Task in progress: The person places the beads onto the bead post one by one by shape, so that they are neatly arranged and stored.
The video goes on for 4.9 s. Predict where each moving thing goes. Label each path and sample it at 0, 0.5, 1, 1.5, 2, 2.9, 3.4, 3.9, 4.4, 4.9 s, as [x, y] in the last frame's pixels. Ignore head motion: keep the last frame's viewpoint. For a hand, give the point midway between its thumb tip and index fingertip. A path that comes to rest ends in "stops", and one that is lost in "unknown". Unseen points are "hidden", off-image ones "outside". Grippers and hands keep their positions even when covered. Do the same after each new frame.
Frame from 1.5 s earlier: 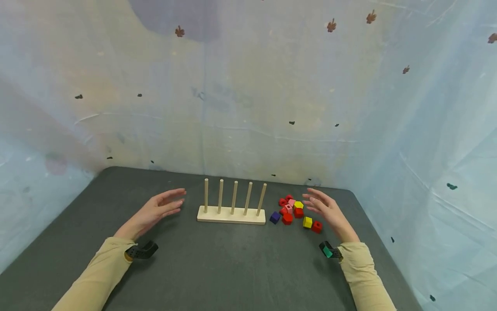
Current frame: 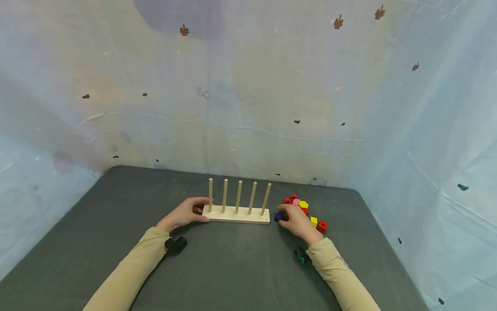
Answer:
purple square bead: [279, 217] [282, 207] [279, 174] [243, 167] [214, 171] [210, 188] [210, 207] stops
right hand: [274, 217] [279, 207] [277, 175] [241, 168] [210, 172] [209, 186] [208, 205] [209, 205] [218, 207] [254, 215]

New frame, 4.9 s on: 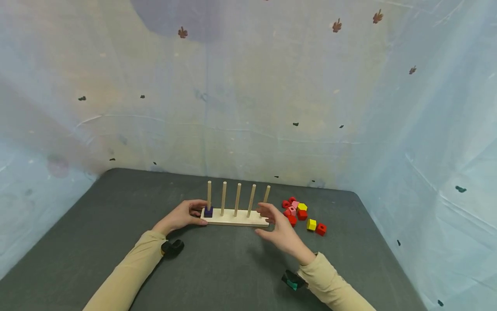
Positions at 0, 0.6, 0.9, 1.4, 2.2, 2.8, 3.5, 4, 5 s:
red square bead: [321, 229] [321, 229] [321, 229] [322, 229] [328, 211] [296, 178] [233, 173] [211, 181] [209, 195]
right hand: [253, 218] [311, 212] [322, 220] [318, 225] [325, 213] [293, 179] [228, 174] [207, 181] [206, 195]

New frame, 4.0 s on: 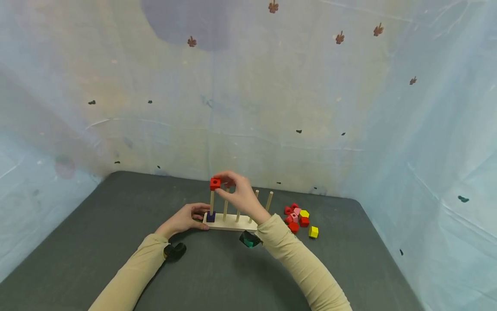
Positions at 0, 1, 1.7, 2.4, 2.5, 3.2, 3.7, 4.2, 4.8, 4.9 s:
red square bead: [215, 184] [212, 199] [211, 212] stops
right hand: [211, 184] [209, 199] [210, 210] [224, 216] [228, 217] [277, 211] [302, 204] [304, 210] [300, 218] [299, 218]

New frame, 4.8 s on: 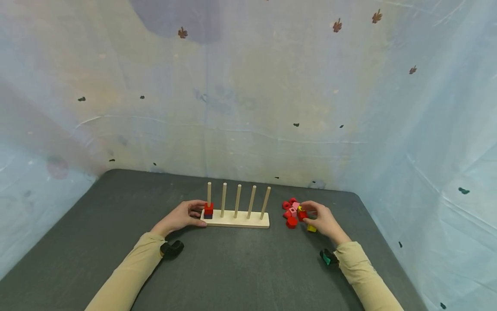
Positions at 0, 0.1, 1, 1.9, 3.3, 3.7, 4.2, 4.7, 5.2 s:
red square bead: [303, 215] [303, 215] [304, 217] [302, 193] [214, 177] [210, 180] [209, 183] [209, 193] [208, 203]
right hand: [299, 213] [298, 214] [299, 216] [299, 192] [211, 176] [205, 179] [206, 181] [207, 191] [207, 199]

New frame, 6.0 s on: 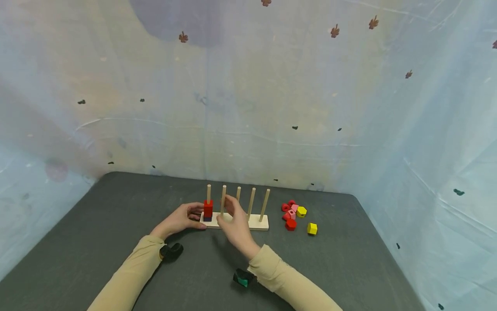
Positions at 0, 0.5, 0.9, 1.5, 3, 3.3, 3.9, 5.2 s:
red hexagonal bead: [291, 225] [291, 225] [291, 225] [291, 225] [293, 230] [295, 231] [296, 207] [229, 178]
right hand: [216, 206] [246, 213] [273, 210] [289, 218] [288, 230] [292, 232] [293, 210] [227, 180]

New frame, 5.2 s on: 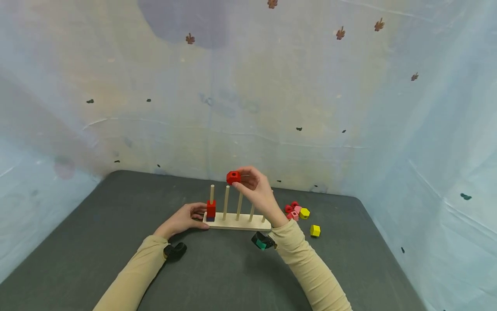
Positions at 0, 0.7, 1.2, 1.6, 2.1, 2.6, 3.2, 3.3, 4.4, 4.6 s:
red hexagonal bead: [233, 177] [228, 187] [226, 206] [224, 213] stops
right hand: [231, 179] [224, 187] [222, 206] [223, 214] [224, 215] [235, 216] [277, 214] [289, 213] [313, 230] [311, 228]

